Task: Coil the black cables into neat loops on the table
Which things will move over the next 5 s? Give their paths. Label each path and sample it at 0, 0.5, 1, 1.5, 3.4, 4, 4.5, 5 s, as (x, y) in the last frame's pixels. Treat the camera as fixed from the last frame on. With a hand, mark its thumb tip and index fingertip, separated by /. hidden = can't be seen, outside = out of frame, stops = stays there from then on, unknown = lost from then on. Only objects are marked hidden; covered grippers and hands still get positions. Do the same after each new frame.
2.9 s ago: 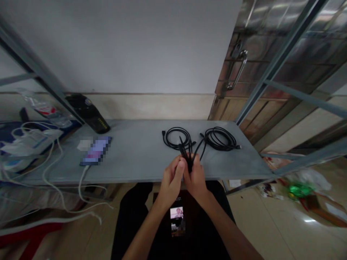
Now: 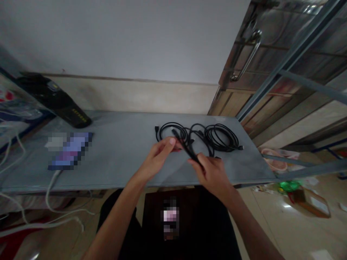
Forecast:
black cable: (192, 147) (218, 139) (217, 139) (220, 140) stops
black cable: (171, 132) (171, 132) (171, 132) (171, 132) (172, 127) (172, 127) (171, 127) (173, 125)
left hand: (177, 141)/(182, 146) (169, 138)/(169, 136) (163, 138)/(163, 129) (161, 138)/(162, 128) unknown
right hand: (189, 162)/(193, 167) (209, 145)/(216, 143) (212, 144)/(216, 142) (193, 147)/(198, 142) (157, 140)/(161, 140) (157, 140)/(161, 140) (157, 141)/(162, 141) (161, 134)/(164, 137)

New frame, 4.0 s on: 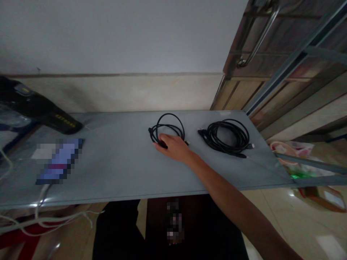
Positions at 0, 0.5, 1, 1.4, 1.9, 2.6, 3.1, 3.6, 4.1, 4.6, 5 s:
black cable: (168, 130) (166, 131) (168, 129) (178, 123) (172, 123) (175, 121) (168, 122) (143, 117) (141, 127) (141, 126) (132, 135)
right hand: (153, 145)/(158, 144) (153, 146)/(159, 145) (157, 139)/(161, 141) (165, 131)/(165, 132) (167, 129)/(166, 134) (173, 124)/(171, 122) (164, 131)/(163, 130) (217, 111)/(205, 119) (231, 113)/(213, 118) (218, 111)/(202, 112) (153, 145)/(150, 147)

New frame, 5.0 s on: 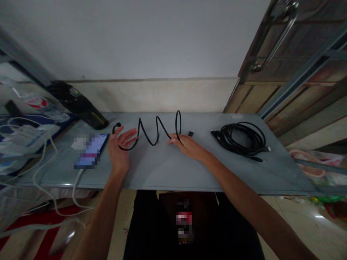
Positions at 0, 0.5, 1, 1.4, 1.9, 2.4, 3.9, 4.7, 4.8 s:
black cable: (240, 142) (240, 142) (240, 142) (240, 142) (240, 142) (240, 142) (240, 142) (215, 140) (212, 140)
black cable: (157, 129) (185, 115) (183, 127) (184, 129) (183, 133) (182, 129) (197, 122) (239, 134) (239, 135)
left hand: (117, 132)/(124, 129) (180, 104)/(185, 105) (174, 116)/(179, 124) (177, 123)/(181, 124) (180, 125)/(176, 130) (176, 121)/(170, 126) (158, 110)/(164, 122) stops
right hand: (172, 140)/(167, 143) (184, 128)/(178, 128) (170, 145)/(175, 143) (178, 136)/(180, 143) (174, 143)/(182, 151) (172, 145)/(176, 144) (191, 133)/(193, 140) (226, 148)/(237, 138) (226, 147)/(236, 140)

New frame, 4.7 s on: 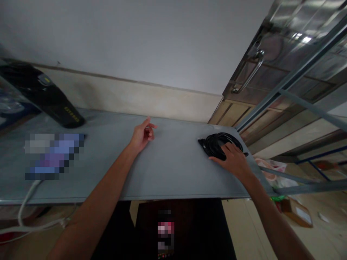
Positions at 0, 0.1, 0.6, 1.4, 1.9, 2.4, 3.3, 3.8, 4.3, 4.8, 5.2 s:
black cable: (199, 148) (197, 148) (185, 147) (169, 147) hidden hidden hidden hidden hidden hidden hidden
black cable: (221, 144) (221, 145) (185, 145) (169, 146) stops
bundle of coiled black cables: (224, 146) (223, 147) (184, 148) (171, 148) stops
left hand: (152, 116)/(155, 128) (152, 116)/(156, 128) (156, 118)/(160, 126) (167, 136)/(166, 129) (157, 121)/(157, 124) (136, 114)/(141, 119) stops
right hand: (210, 156)/(220, 147) (210, 155)/(218, 149) (172, 156)/(179, 154) (178, 133)/(179, 131) (188, 127)/(186, 129) (202, 123)/(196, 127) (201, 122)/(198, 126) (200, 122)/(198, 126) (199, 123)/(197, 126) (200, 124)/(198, 127) (154, 170)/(165, 155)

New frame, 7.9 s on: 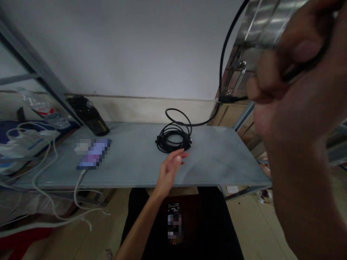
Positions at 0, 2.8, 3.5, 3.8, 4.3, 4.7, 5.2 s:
black cable: (221, 90) (194, 167) (189, 167) (214, 158) (217, 150) (218, 147) (218, 147)
left hand: (180, 155)/(184, 151) (143, 175)/(140, 168) (186, 164)/(183, 154) (207, 150)/(202, 144) (195, 146)/(197, 141) (160, 142)/(160, 139) (162, 145)/(162, 141)

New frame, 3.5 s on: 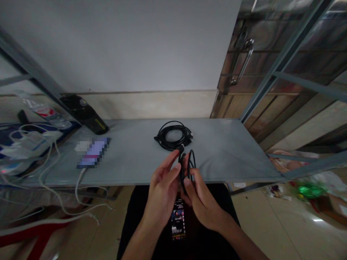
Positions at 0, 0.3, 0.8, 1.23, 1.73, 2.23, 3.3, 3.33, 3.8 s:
black cable: (173, 135) (173, 135) (173, 135) (173, 135) (174, 134) (174, 133) (186, 99) (187, 98) (204, 74)
black cable: (187, 165) (215, 154) (220, 145) (221, 141) stops
left hand: (181, 163)/(179, 151) (206, 146)/(201, 139) (195, 141)/(196, 136) (158, 138)/(158, 135) (160, 142)/(160, 137) (161, 141)/(160, 135) (163, 143)/(158, 134) (164, 143)/(158, 134) (178, 165)/(177, 150)
right hand: (184, 180)/(180, 178) (202, 173)/(203, 170) (217, 157)/(219, 156) (196, 145)/(196, 137) (168, 147)/(171, 145) (169, 138)/(171, 137) unknown

